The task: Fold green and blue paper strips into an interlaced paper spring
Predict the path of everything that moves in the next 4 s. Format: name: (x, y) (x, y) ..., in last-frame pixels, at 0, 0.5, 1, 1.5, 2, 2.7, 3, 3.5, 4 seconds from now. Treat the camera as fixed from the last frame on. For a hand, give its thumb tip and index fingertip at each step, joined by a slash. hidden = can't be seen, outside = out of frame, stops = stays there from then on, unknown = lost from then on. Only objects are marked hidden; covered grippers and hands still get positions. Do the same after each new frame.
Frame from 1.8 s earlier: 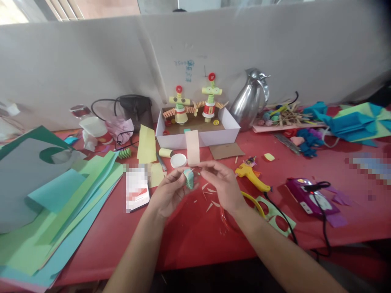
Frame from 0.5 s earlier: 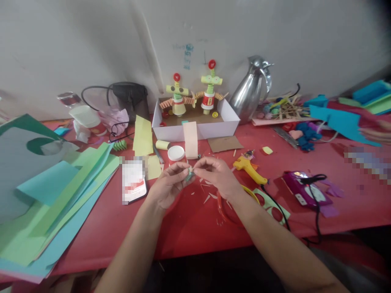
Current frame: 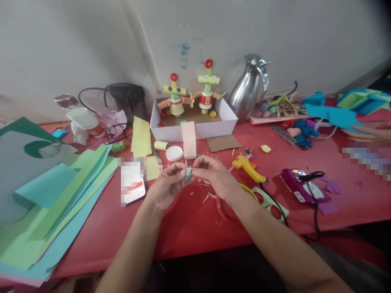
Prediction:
left hand: (187, 171)/(185, 167) (188, 172)/(186, 169) (190, 172)/(187, 170) (187, 171)/(183, 168) (188, 169)/(185, 170) (162, 180)/(166, 177) (172, 193)/(170, 187) (154, 186)/(156, 178) (84, 192)/(81, 189)
right hand: (191, 170)/(197, 169) (191, 172)/(195, 169) (190, 172)/(194, 170) (197, 171)/(192, 163) (203, 164)/(198, 158) (228, 204)/(224, 199) (229, 203)/(224, 198) (233, 201)/(223, 194) (233, 191)/(224, 187)

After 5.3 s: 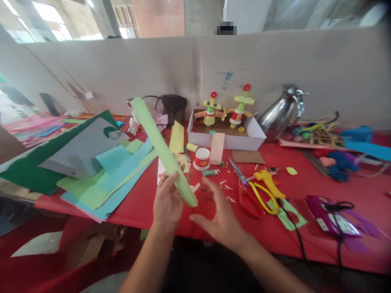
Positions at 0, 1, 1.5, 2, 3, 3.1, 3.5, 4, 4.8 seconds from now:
long green paper strip: (164, 152) (183, 212) (188, 214) (186, 211) (189, 209) stops
smartphone with lit screen: (162, 169) (162, 169) (162, 169) (164, 165) (165, 156) stops
left hand: (177, 174)/(176, 174) (205, 230)/(203, 215) (186, 205)/(187, 195) (172, 178)/(155, 168) (150, 168)/(148, 163) (151, 167)/(148, 162) (159, 184)/(160, 176) (203, 221)/(211, 216) (203, 216)/(208, 216)
right hand: (197, 213)/(206, 182) (225, 206)/(223, 208) (220, 209)/(218, 210) (220, 209)/(217, 212) (222, 208)/(218, 203) (222, 208)/(218, 203) (222, 209)/(218, 202) (223, 208)/(220, 196) (225, 215)/(221, 218)

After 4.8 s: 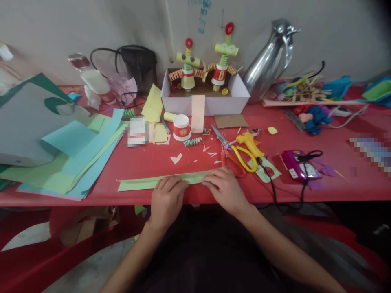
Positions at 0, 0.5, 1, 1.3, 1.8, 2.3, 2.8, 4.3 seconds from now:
left hand: (183, 185)/(188, 184) (179, 178)/(173, 183) (179, 176)/(169, 184) (179, 176)/(169, 183) (180, 177)/(168, 182) (169, 180)/(164, 184) (139, 182)/(138, 188) (135, 199)/(135, 184)
right hand: (204, 181)/(200, 184) (205, 178)/(204, 180) (208, 177)/(205, 177) (210, 176)/(207, 178) (204, 193)/(206, 180) (194, 201)/(193, 181) stops

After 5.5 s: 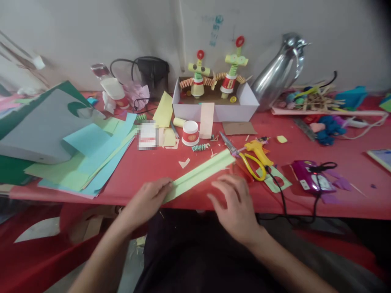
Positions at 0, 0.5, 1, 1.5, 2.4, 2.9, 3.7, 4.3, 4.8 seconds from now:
long green paper strip: (199, 173) (176, 179) (176, 175) (174, 176) (173, 174) (174, 172) (175, 169) (177, 170) (175, 174)
left hand: (177, 183)/(174, 194) (171, 178)/(173, 174) (189, 183)/(194, 181) (191, 176)/(190, 180) (185, 175)/(192, 176) (191, 181)/(193, 182) (192, 172)/(191, 176) (188, 172)/(188, 175) (171, 173)/(172, 178)
right hand: (209, 196)/(207, 187) (212, 186)/(207, 183) (211, 183)/(208, 181) (213, 178)/(212, 179) (217, 179)/(214, 183) (219, 180)/(217, 184) (217, 171)/(216, 175) (202, 183)/(199, 175) (196, 190)/(197, 175)

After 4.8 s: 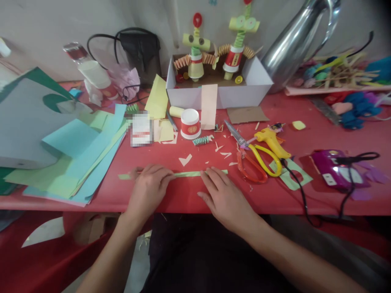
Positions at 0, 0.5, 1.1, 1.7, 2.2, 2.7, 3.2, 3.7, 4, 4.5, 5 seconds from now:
long green paper strip: (175, 174) (174, 175) (174, 176) (175, 177) (176, 178) (173, 187) (169, 183) (191, 212) (198, 180) (183, 187) (188, 182)
left hand: (169, 173)/(172, 178) (151, 173)/(156, 169) (151, 181)/(162, 178) (157, 179)/(161, 182) (164, 177)/(158, 184) (186, 178)/(194, 175) (180, 180)/(187, 183) (209, 172)/(204, 182) (168, 154)/(170, 161) (160, 179)/(157, 176) (153, 196)/(156, 181)
right hand: (200, 192)/(200, 173) (201, 192)/(200, 174) (201, 192)/(200, 174) (202, 191)/(201, 175) (204, 187)/(202, 174) (205, 175)/(203, 177) (210, 179)/(207, 183) (210, 152)/(196, 155) (195, 191)/(191, 163) (202, 192)/(195, 184) (207, 180)/(200, 181)

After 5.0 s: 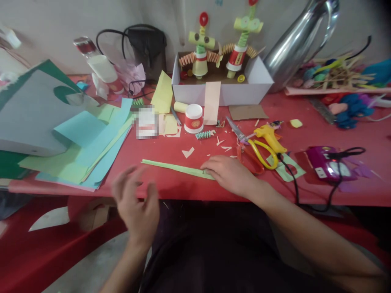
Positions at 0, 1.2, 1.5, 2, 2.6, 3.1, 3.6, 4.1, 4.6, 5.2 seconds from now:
left hand: (159, 181)/(162, 167) (204, 170)/(206, 172) (202, 171)/(205, 173) (200, 174)/(212, 174) (203, 180)/(214, 174) (200, 182)/(212, 176) (201, 177)/(203, 178) (198, 170)/(199, 172) (198, 176)/(200, 175) (188, 178)/(201, 172)
right hand: (208, 169)/(201, 171) (224, 184)/(214, 179) (235, 184)/(225, 180) (241, 182)/(231, 178) (252, 187)/(237, 180) (229, 185)/(225, 187) (223, 177)/(223, 179) (223, 172)/(226, 175) (226, 177)/(225, 178) (223, 172)/(216, 168)

